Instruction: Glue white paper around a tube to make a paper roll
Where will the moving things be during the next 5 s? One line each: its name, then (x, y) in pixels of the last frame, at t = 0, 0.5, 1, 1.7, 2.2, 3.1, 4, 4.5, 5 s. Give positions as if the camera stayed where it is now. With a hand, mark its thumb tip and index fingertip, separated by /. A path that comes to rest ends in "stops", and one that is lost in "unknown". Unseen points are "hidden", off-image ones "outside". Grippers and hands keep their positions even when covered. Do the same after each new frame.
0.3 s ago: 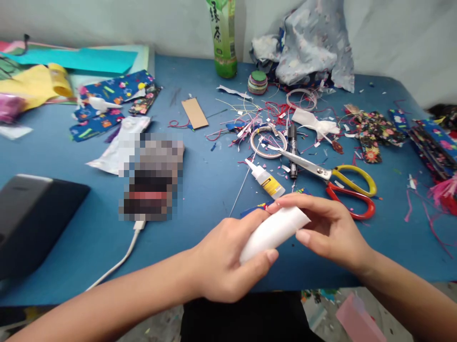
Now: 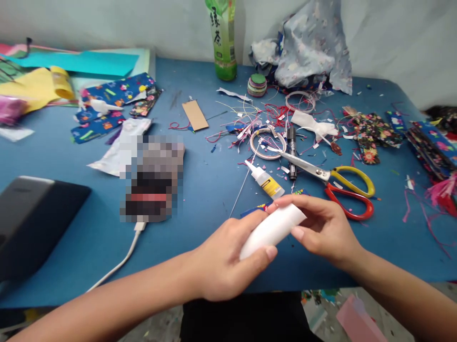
white paper roll: (273, 231) (272, 233) (272, 228) (272, 229) (273, 230) (246, 201) (256, 208) (246, 203) (241, 197)
left hand: (276, 248)/(278, 238) (273, 249)/(272, 237) (276, 244)/(273, 243) (274, 246)/(278, 226) (273, 247)/(274, 230) (272, 219)/(262, 216) (274, 229)/(265, 224) (277, 220)/(270, 211) (271, 218)/(268, 206)
right hand: (283, 229)/(274, 205) (281, 227)/(276, 211) (282, 225)/(275, 206) (281, 229)/(276, 206) (281, 232)/(276, 211) (281, 211)/(289, 186) (285, 210)/(281, 201) (298, 202)/(297, 214) (281, 209)/(282, 210)

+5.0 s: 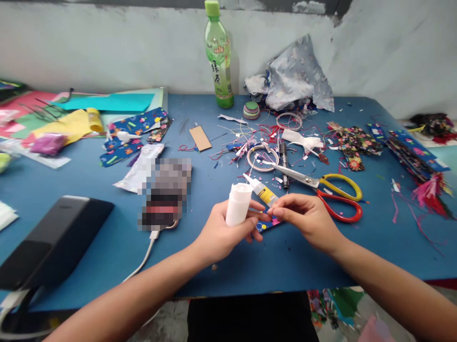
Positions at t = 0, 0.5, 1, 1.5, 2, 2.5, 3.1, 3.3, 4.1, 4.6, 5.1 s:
white paper roll: (239, 204) (230, 198) (246, 204) (253, 221) (251, 218) (222, 192) (240, 191) (239, 189) (248, 200) (257, 209) (255, 210)
thin white wire: (242, 193) (242, 193) (242, 193) (242, 193) (242, 193) (242, 193) (252, 169) (255, 174) hidden hidden hidden
left hand: (264, 220)/(262, 211) (259, 207)/(252, 196) (269, 225)/(263, 217) (256, 207)/(268, 217) (253, 204)/(267, 212) (218, 184)/(235, 179) (243, 200)/(239, 195) (237, 198)/(238, 194) (269, 216)/(257, 211) (264, 213)/(264, 197) (262, 214)/(264, 200)
right hand: (271, 212)/(272, 213) (274, 209)/(277, 211) (273, 208)/(278, 211) (272, 207)/(276, 211) (271, 210)/(272, 208) (270, 209)/(273, 207) (273, 207)/(274, 207) (274, 206)/(274, 208) (268, 212)/(264, 212) (279, 205)/(281, 218) (274, 214)/(284, 231)

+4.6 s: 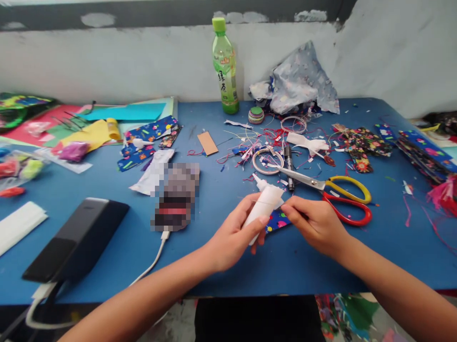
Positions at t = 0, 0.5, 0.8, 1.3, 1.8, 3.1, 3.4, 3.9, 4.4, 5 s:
white paper roll: (263, 211) (261, 211) (263, 216) (263, 221) (269, 225) (261, 221) (261, 216) (263, 212) (264, 215) (260, 216)
thin white wire: hidden hidden hidden (251, 218) (248, 216) (253, 200) (246, 198) hidden hidden (271, 239)
left hand: (270, 215)/(270, 200) (268, 216)/(269, 202) (270, 217)/(272, 205) (264, 211)/(271, 212) (265, 226)/(271, 221) (255, 196)/(268, 226) (250, 193)/(274, 211) (251, 200)/(270, 200) (247, 206)/(271, 198) (259, 208)/(269, 210)
right hand: (284, 207)/(286, 220) (279, 216)/(289, 233) (276, 221)/(287, 239) (273, 227)/(282, 243) (276, 232)/(274, 241) (271, 231)/(277, 243) (269, 226)/(277, 240) (270, 221)/(276, 231) (273, 225)/(274, 225) (276, 240)/(280, 237)

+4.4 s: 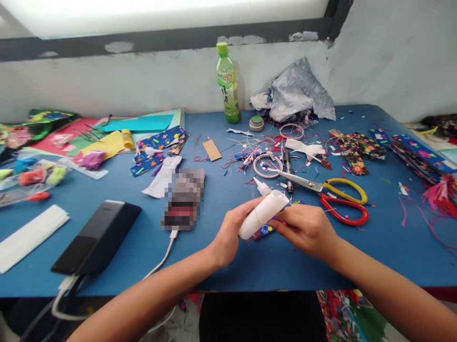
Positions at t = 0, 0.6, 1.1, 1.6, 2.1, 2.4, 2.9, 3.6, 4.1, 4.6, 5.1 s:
white paper roll: (263, 214) (259, 214) (270, 228) (276, 256) (280, 266) (278, 273) (284, 279) (272, 222) (263, 219) (250, 206) (253, 203)
thin white wire: hidden (269, 234) (285, 221) (303, 206) (317, 201) (321, 202) (328, 209) hidden hidden (276, 215) (278, 209)
left hand: (247, 205)/(270, 199) (257, 206)/(267, 209) (255, 209)/(262, 222) (275, 238)/(267, 237) (275, 258)/(267, 225) (275, 274)/(255, 232) (272, 270)/(258, 249) (266, 238)/(269, 224) (265, 225)/(267, 231) (244, 210)/(260, 213) (270, 219)/(258, 214)
right hand: (271, 223)/(273, 223) (273, 235)/(278, 234) (277, 235)/(280, 229) (279, 240)/(264, 227) (283, 244)/(272, 240) (282, 252)/(270, 250) (283, 251)/(275, 257) (281, 224)/(276, 233) (275, 230)/(272, 232) (287, 216)/(286, 222) (289, 209)/(288, 211)

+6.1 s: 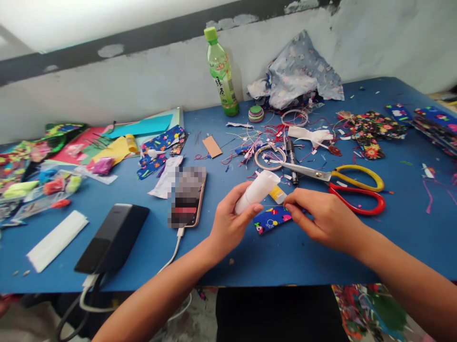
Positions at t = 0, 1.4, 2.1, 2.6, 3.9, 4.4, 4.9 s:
white paper roll: (257, 193) (259, 212) (266, 222) (268, 225) (261, 193) (264, 195) (270, 198)
thin white wire: (276, 205) (270, 225) hidden hidden hidden hidden hidden
left hand: (262, 202)/(257, 186) (255, 216)/(268, 220) (259, 220)/(269, 238) (260, 209)/(277, 238) (269, 210)/(255, 194) (262, 206)/(262, 187) (266, 209)/(267, 194)
right hand: (287, 208)/(283, 211) (273, 226)/(292, 238) (273, 220)/(276, 228) (271, 213)/(277, 224) (287, 200)/(282, 204) (284, 208)/(282, 210) (274, 218)/(279, 219)

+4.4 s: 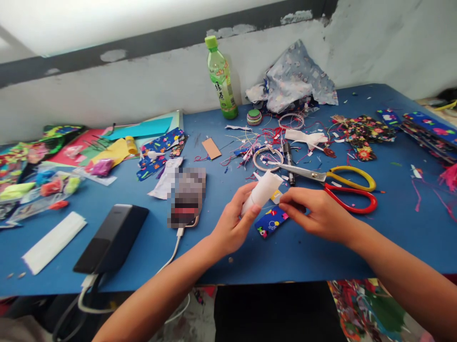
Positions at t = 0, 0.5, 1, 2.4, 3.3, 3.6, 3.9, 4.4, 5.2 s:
white paper roll: (261, 194) (267, 197) (272, 207) (265, 200) (259, 196) (259, 196) (263, 202) (267, 213) (265, 223)
left hand: (260, 204)/(260, 187) (263, 208)/(265, 193) (273, 225)/(269, 206) (261, 203)/(271, 200) (261, 198)/(268, 199) (260, 199)/(268, 201) (261, 200)/(273, 203) (268, 209)/(276, 217) (265, 216)/(280, 232)
right hand: (281, 207)/(279, 209) (271, 217)/(276, 218) (281, 216)/(278, 219) (277, 210)/(270, 206) (274, 209)/(267, 208) (271, 211)/(268, 211) (274, 207)/(274, 210) (278, 205)/(271, 200) (272, 209)/(279, 215)

